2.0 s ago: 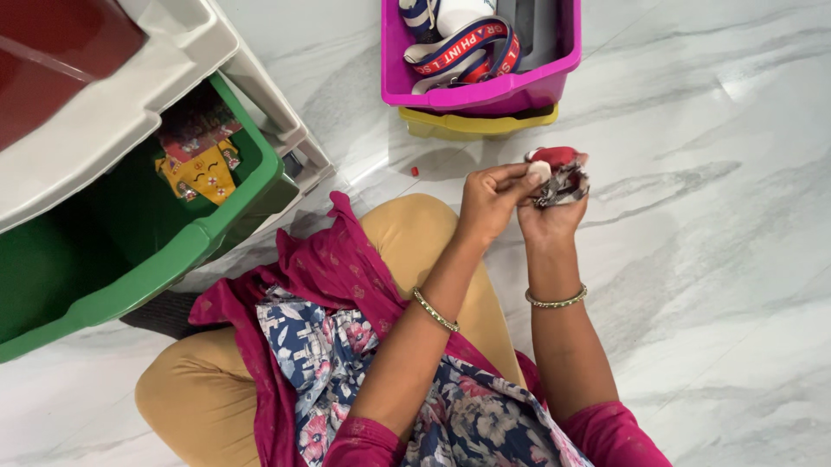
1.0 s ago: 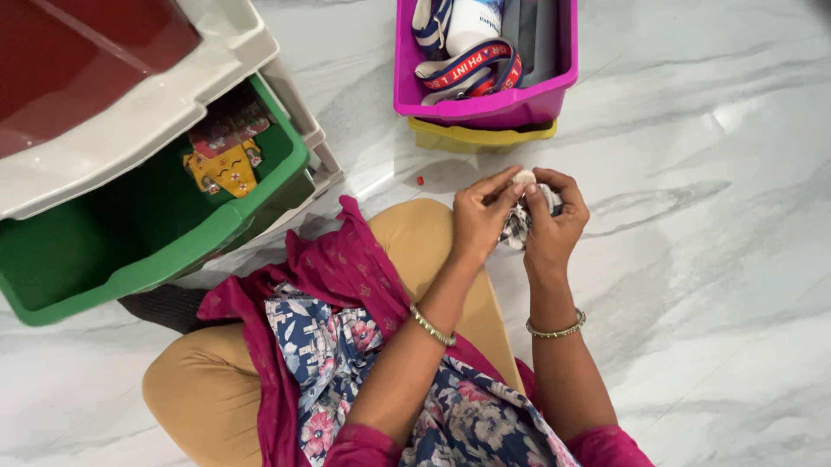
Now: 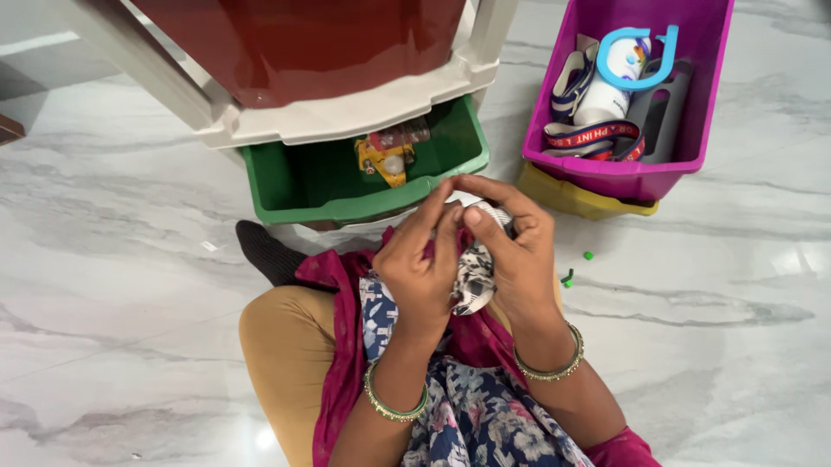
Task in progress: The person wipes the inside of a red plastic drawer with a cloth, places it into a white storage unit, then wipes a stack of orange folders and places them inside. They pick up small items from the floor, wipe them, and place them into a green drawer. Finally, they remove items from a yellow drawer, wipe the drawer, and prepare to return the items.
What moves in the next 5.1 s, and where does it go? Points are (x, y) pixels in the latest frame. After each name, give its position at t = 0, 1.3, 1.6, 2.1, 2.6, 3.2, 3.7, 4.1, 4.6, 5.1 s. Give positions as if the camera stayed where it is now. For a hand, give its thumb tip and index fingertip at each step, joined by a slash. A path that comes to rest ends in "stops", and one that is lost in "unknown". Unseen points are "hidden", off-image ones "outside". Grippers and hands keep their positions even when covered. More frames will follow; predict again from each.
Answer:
black and white patterned cloth: (475, 266) (595, 315) (594, 309) (625, 314) (630, 267) (626, 285) (636, 279) (618, 288) (638, 299) (590, 292)
small green bead: (588, 256) hidden hidden (626, 279) (628, 275) (630, 269) (635, 255) (626, 253) (621, 257) (583, 262)
left hand: (453, 210)/(442, 178) (597, 280)/(603, 273) (599, 279)/(603, 273) (624, 276)/(630, 275) (615, 271)/(626, 266) (626, 266)/(633, 261) (629, 260)/(635, 250) (622, 251)/(631, 244) (620, 256)/(628, 249) (577, 263)/(588, 250)
right hand: (467, 211)/(464, 180) (616, 292)/(628, 281) (607, 280)/(615, 274) (644, 298)/(661, 284) (629, 276)/(637, 260) (668, 269)/(649, 268) (648, 260)/(652, 255) (650, 269)/(644, 270) (658, 279)/(659, 274) (600, 270)/(601, 265)

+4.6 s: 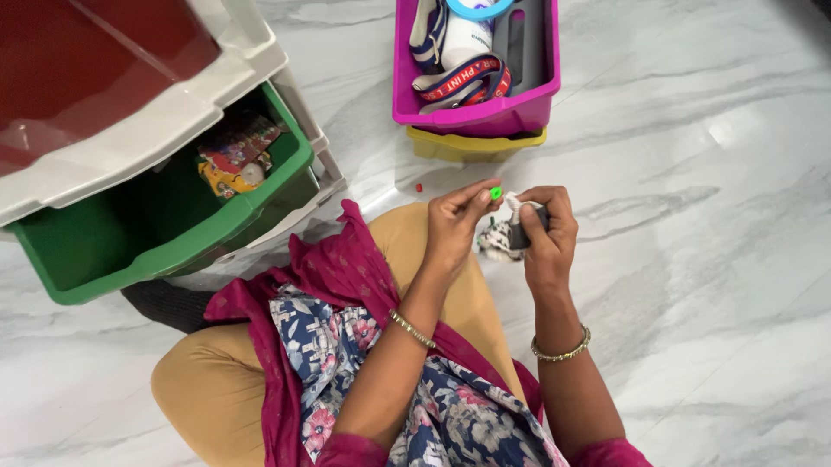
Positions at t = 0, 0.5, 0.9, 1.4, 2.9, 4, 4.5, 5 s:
black and white patterned cloth: (509, 232) (454, 243) (427, 275) (261, 255) hidden (499, 228) (468, 238) (472, 240)
small green bead: (495, 193) (447, 213) (415, 223) (245, 178) hidden (295, 166) stops
small red bead: (418, 187) (418, 187) hidden hidden (439, 196) (471, 198) (468, 201) (465, 205)
left hand: (489, 194)/(497, 183) (436, 219)/(442, 203) (393, 237)/(387, 214) (188, 225)/(149, 189) (423, 206)/(427, 193) (469, 203)/(472, 191) (470, 212)/(474, 198) (467, 211)/(470, 193)
right hand: (521, 206)/(520, 201) (458, 219)/(455, 214) (424, 232)/(434, 235) (231, 207)/(220, 168) (438, 209)/(440, 196) (522, 195)/(518, 182) (484, 213)/(476, 200) (478, 218)/(483, 206)

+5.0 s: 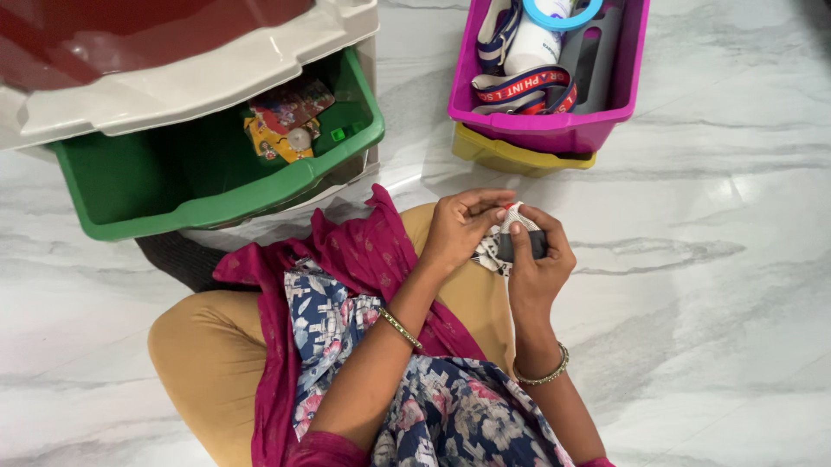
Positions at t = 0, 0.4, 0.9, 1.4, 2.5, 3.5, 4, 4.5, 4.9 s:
black and white patterned cloth: (505, 244) (491, 257) (392, 301) (294, 190) hidden hidden hidden hidden (549, 287)
small red bead: (506, 206) (484, 229) (362, 273) hidden hidden hidden hidden hidden hidden
left hand: (504, 213)/(510, 195) (485, 229)/(490, 217) (362, 281)/(357, 266) (222, 201)/(198, 157) (523, 233)/(519, 228) (521, 226)/(519, 228) (521, 223)/(517, 214) (524, 223)/(520, 222) (532, 229)/(530, 223)
right hand: (517, 222)/(523, 211) (502, 231)/(500, 230) (366, 296)/(364, 274) (263, 152)/(265, 123) (498, 252)/(523, 239) (495, 248)/(500, 251) (493, 250)/(496, 255) (513, 244)/(514, 246) (507, 247)/(511, 253)

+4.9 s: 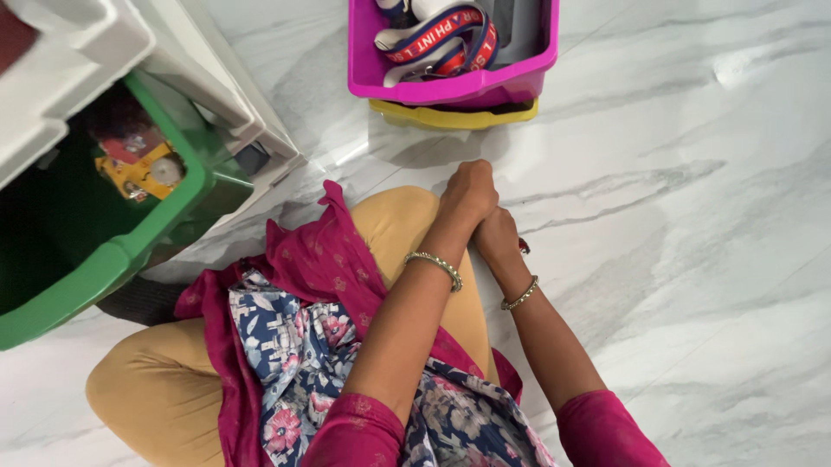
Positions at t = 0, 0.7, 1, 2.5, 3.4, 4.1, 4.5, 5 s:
black and white patterned cloth: (522, 244) (442, 230) (291, 266) (174, 210) (494, 156) (522, 148) (633, 272) (621, 303)
small green bead: hidden (428, 215) (241, 251) hidden hidden hidden hidden hidden
green plastic drawer: (97, 214) (97, 214) (97, 214) (106, 186) (117, 180) stops
magenta plastic drawer: (453, 47) (453, 47) (453, 47) (453, 47) (453, 47) outside (691, 83) (684, 161)
left hand: (487, 192)/(485, 185) (422, 209)/(432, 189) (227, 268)/(222, 222) (125, 250)/(42, 215) (396, 132)/(371, 118) (390, 100)/(412, 99) (545, 236)/(569, 172) (588, 247)/(589, 236)
right hand: (471, 211)/(477, 216) (418, 225)/(418, 208) (239, 263)/(250, 245) (150, 204)/(116, 147) (489, 106)/(529, 66) (563, 55)/(574, 71) (713, 234)/(728, 237) (676, 280)/(678, 286)

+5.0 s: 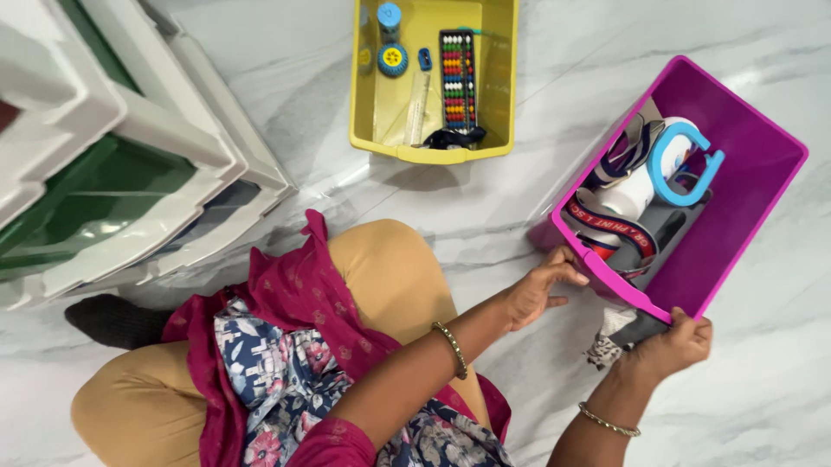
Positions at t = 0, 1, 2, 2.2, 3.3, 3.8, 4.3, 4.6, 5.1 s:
black and white patterned cloth: (618, 333) (554, 352) (532, 316) (526, 316) (497, 169) (513, 166) (591, 316) (557, 377) (557, 367)
magenta plastic drawer: (678, 192) (674, 209) stops
yellow plastic drawer: (434, 75) (433, 102) (469, 133) (462, 127) (437, 112) (436, 171) stops
abacus with colorful beads: (458, 80) (458, 80) (458, 80) (458, 80) (441, 173) (444, 169) (524, 220) (535, 292) (529, 287)
left hand: (578, 279)/(581, 265) (451, 175)/(444, 168) (462, 229)/(463, 224) (440, 216)/(430, 205) (348, 156)/(350, 150) (361, 171)/(330, 123) (453, 197)/(446, 155) (508, 265)/(498, 230) (500, 260)/(496, 228)
right hand: (676, 312)/(677, 318) (614, 307)/(574, 311) (542, 255)/(560, 246) (532, 258)/(553, 243) (480, 144)/(492, 131) (478, 140)/(488, 129) (597, 243)/(597, 232) (570, 318)/(565, 317) (564, 309)/(576, 310)

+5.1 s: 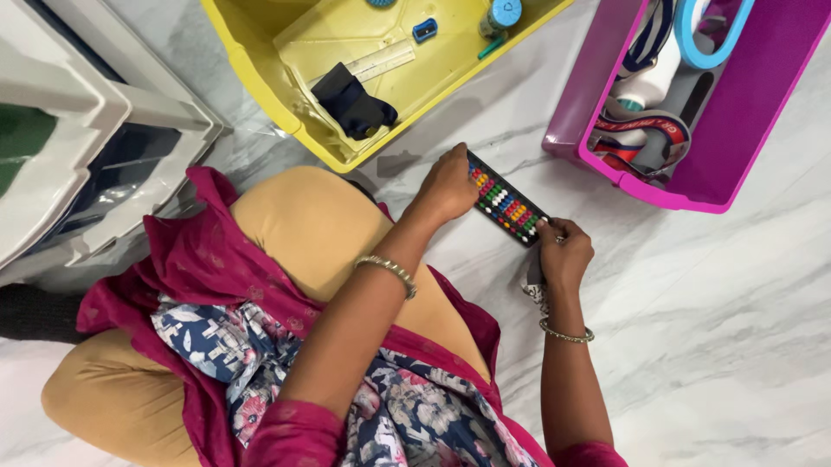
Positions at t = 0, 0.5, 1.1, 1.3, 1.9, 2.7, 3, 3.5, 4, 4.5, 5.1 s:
black and white patterned cloth: (535, 279) (461, 245) (400, 140) (399, 141) (441, 135) (532, 268) (528, 265) (488, 96) (477, 99) (470, 91) (505, 247)
abacus with colorful beads: (503, 201) (461, 206) stops
dark folded strap: (353, 102) (353, 102) (366, 137) (365, 141) (345, 63) (506, 215) (483, 235) stops
blue pencil sharpener: (425, 30) (425, 30) (425, 30) (425, 30) (425, 30) (425, 30) (425, 30) (425, 30) (408, 14) outside (481, 176)
left hand: (469, 175)/(462, 138) (335, 53)/(344, 42) (341, 43)/(296, 61) (339, 47)/(297, 64) (331, 32)/(326, 16) (506, 205)/(491, 194) (501, 163)/(502, 153) (415, 21)/(427, 29) (425, 30)/(415, 45) (399, 10)/(416, 4) (475, 163)/(486, 157)
right hand: (541, 220)/(553, 220) (438, 189)/(446, 181) (365, 119)/(364, 99) (357, 134)/(357, 110) (362, 72)/(359, 32) (512, 215)/(518, 205) (521, 197)/(541, 181) (439, 34)/(454, 12) (446, 57)/(450, 43) (423, 6)/outside (497, 174)/(504, 164)

